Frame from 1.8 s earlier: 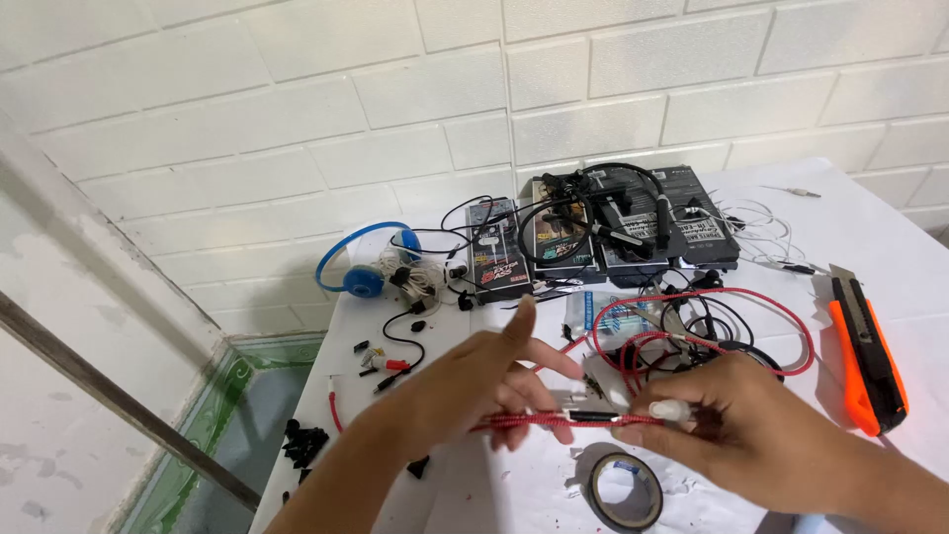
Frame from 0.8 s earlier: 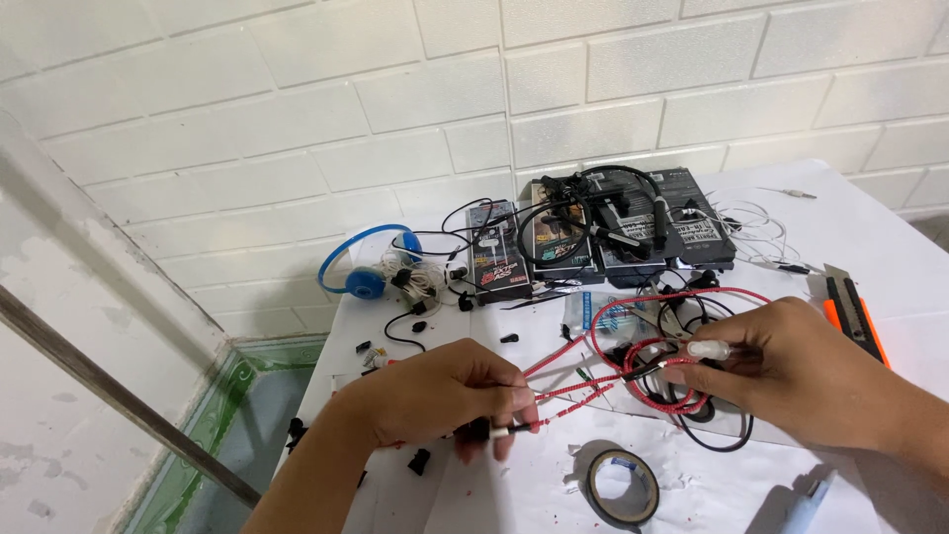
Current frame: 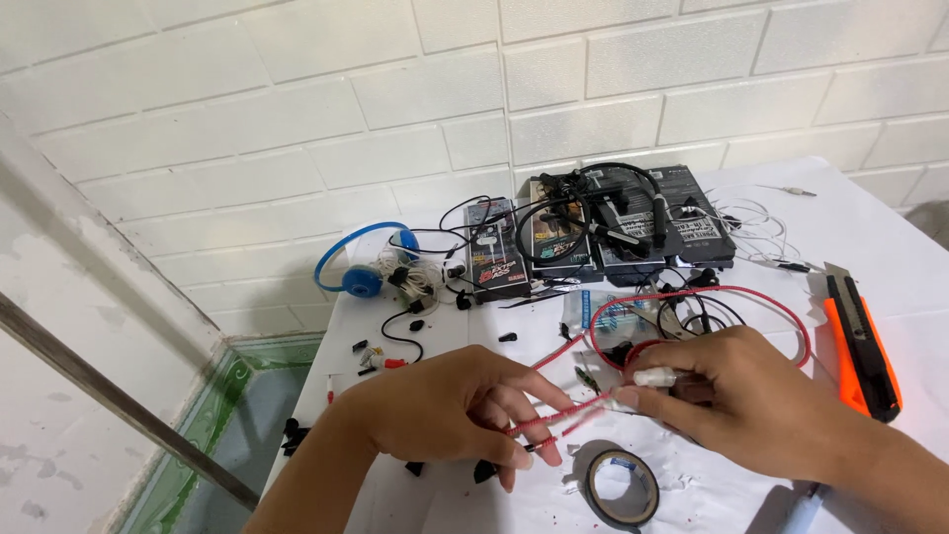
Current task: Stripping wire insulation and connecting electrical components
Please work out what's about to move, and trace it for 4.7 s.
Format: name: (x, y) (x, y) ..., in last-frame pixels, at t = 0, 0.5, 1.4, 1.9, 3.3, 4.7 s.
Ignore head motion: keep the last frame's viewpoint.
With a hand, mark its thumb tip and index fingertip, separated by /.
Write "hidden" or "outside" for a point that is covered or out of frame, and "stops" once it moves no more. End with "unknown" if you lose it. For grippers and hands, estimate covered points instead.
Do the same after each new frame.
red braided earphone cable: (575, 412) (572, 401) (591, 386) (597, 376) (595, 422) (605, 405)
small clear plastic tool with white tip: (666, 378) (686, 374) (716, 374) (750, 353) (660, 421) (652, 421)
left hand: (513, 468)/(567, 421) (515, 480)/(553, 418) (504, 361)/(504, 408) (507, 367)/(495, 414) (581, 448)/(586, 461) (592, 402)/(563, 435)
right hand: (634, 402)/(636, 395) (654, 399)/(642, 392) (701, 420)/(687, 434) (710, 398)/(751, 423) (624, 438)/(615, 451) (624, 435)/(604, 412)

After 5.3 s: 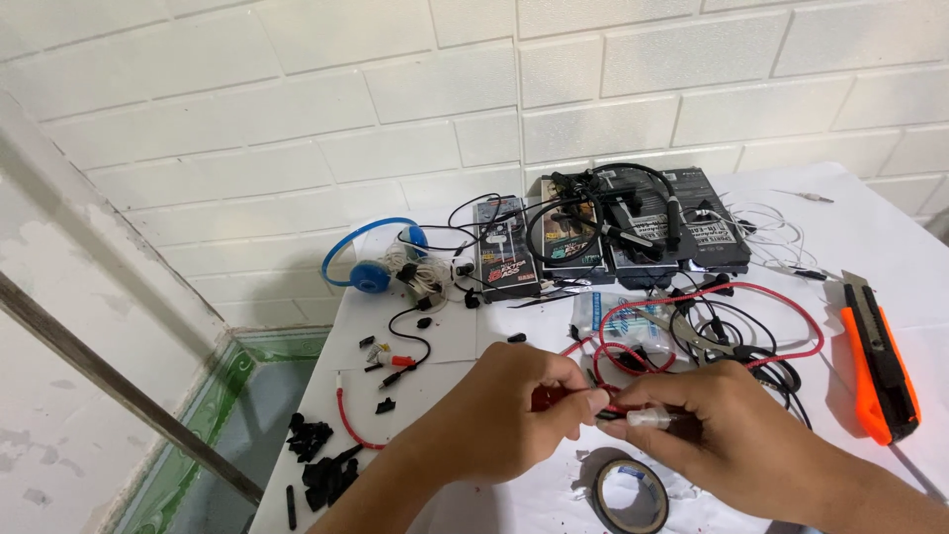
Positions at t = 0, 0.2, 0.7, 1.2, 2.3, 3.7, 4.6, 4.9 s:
orange and black utility knife: (879, 363) (879, 363) (879, 363) (879, 363) (709, 427) (688, 412) (672, 428) (662, 425)
small clear plastic tool with white tip: (661, 420) (664, 410) (710, 346) (708, 389) hidden hidden hidden hidden
left hand: (594, 407)/(578, 431) (593, 390)/(577, 423) (586, 375)/(573, 419) (588, 378)/(573, 422) (584, 360)/(577, 406) (610, 361)/(600, 370) (594, 336)/(604, 358) (595, 336)/(606, 368)
right hand: (624, 435)/(611, 427) (623, 427)/(609, 399) (688, 349)/(679, 349) (786, 282)/(849, 243) (657, 408)/(661, 449) (628, 371)/(659, 405) (642, 355)/(626, 438) (630, 366)/(624, 456)

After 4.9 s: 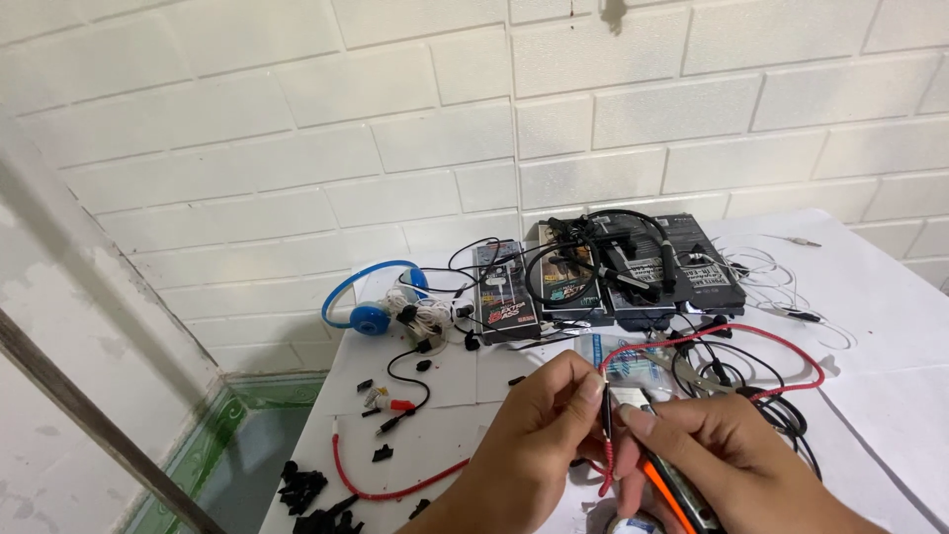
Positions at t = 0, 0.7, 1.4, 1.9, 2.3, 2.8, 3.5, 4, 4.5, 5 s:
orange and black utility knife: (667, 478) (660, 472) (663, 473) (666, 477) (669, 486) (670, 493) (677, 499) (675, 501) (667, 516) (697, 498)
left hand: (597, 384)/(608, 417) (611, 399)/(624, 400) (610, 402)/(630, 397) (609, 399)/(632, 397) (610, 397)/(626, 395) (604, 392)/(621, 399) (601, 386)/(616, 402) (600, 384)/(617, 401) (603, 372)/(619, 388) (592, 385)/(601, 374)
right hand: (632, 415)/(630, 511) (638, 426)/(597, 432) (641, 424)/(599, 433) (639, 427)/(602, 451) (636, 420)/(638, 485) (630, 421)/(632, 482) (630, 416)/(631, 481) (627, 423)/(635, 485) (613, 443)/(616, 500) (617, 442)/(625, 476)

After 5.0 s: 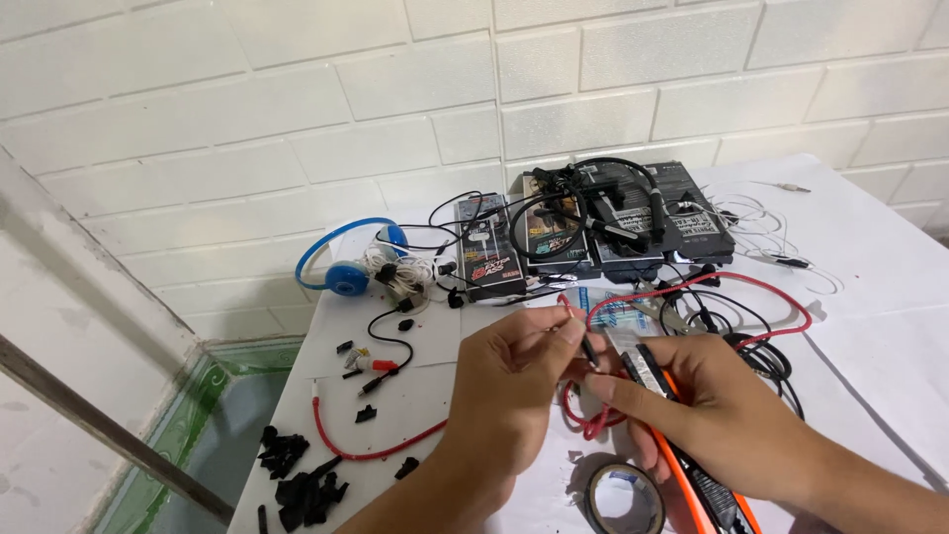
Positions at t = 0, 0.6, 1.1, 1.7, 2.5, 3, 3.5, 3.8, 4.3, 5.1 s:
red braided earphone cable: (593, 415) (592, 406) (590, 413) (596, 411) (594, 417) (591, 414) (594, 415) (591, 409) (572, 396) (579, 395)
orange and black utility knife: (682, 445) (677, 448) (661, 442) (659, 437) (672, 448) (675, 449) (677, 452) (675, 448) (651, 455) (681, 425)
left hand: (576, 336)/(585, 323) (579, 329)/(606, 346) (587, 339)/(607, 374) (590, 350)/(608, 370) (584, 348)/(603, 362) (583, 348)/(603, 372) (585, 343)/(604, 368) (581, 341)/(600, 370) (577, 328)/(602, 352) (571, 324)/(611, 331)
right hand: (601, 392)/(609, 426) (621, 361)/(628, 427) (620, 364)/(609, 449) (620, 361)/(624, 439) (613, 369)/(626, 450) (614, 367)/(634, 445) (612, 363)/(625, 442) (612, 365)/(632, 451) (604, 383)/(622, 460) (607, 395)/(582, 396)

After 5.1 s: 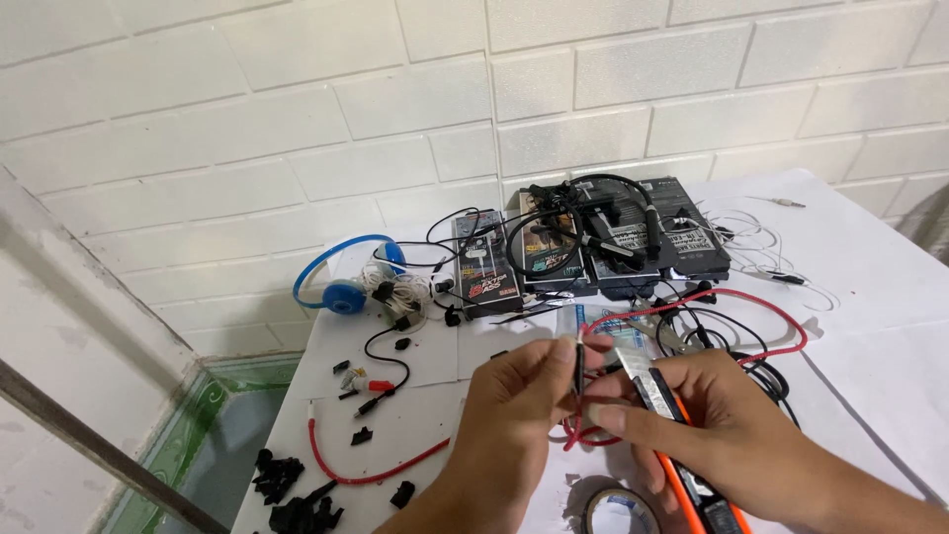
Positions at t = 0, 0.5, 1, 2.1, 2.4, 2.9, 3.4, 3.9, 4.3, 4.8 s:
red braided earphone cable: (578, 421) (601, 440) (608, 446) (606, 441) (603, 445) (605, 448) (607, 447) (599, 451) (603, 446) (600, 441)
left hand: (569, 349)/(610, 355) (591, 368)/(607, 371) (598, 373)/(601, 383) (600, 375)/(596, 378) (600, 378)/(596, 388) (600, 381)/(595, 385) (622, 380)/(585, 379) (601, 378)/(609, 406) (600, 378)/(597, 381) (592, 361)/(592, 413)
right hand: (606, 421)/(582, 420) (607, 409)/(609, 428) (612, 414)/(611, 424) (612, 404)/(615, 422) (609, 407)/(617, 425) (606, 416)/(615, 437) (617, 418)/(623, 427) (604, 426)/(624, 437) (607, 430)/(620, 464) (611, 414)/(614, 450)

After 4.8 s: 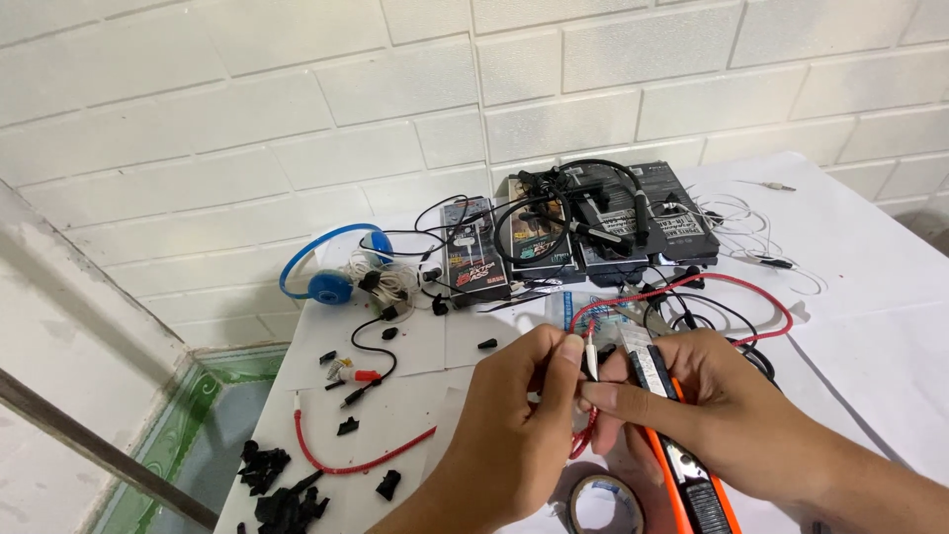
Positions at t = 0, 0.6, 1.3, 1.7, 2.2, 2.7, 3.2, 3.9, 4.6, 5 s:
red braided earphone cable: (586, 427) (592, 428) (606, 420) (606, 418) (615, 411) (610, 415) (610, 431) (614, 454) (612, 444) (627, 448)
orange and black utility knife: (675, 439) (685, 442) (699, 436) (699, 440) (694, 442) (701, 442) (704, 441) (702, 461) stops
left hand: (578, 347)/(578, 399) (583, 354)/(579, 397) (605, 378)/(594, 391) (598, 366)/(587, 388) (594, 363)/(592, 396) (590, 349)/(592, 394) (616, 397)/(623, 385) (628, 430)/(614, 427) (608, 394)/(613, 390) (629, 413)/(630, 419)
right hand: (597, 400)/(600, 436) (600, 394)/(606, 427) (617, 351)/(620, 399) (610, 351)/(616, 402) (613, 350)/(607, 382) (615, 343)/(611, 375) (619, 348)/(613, 386) (618, 387)/(625, 425) (609, 361)/(622, 418) (613, 375)/(606, 419)

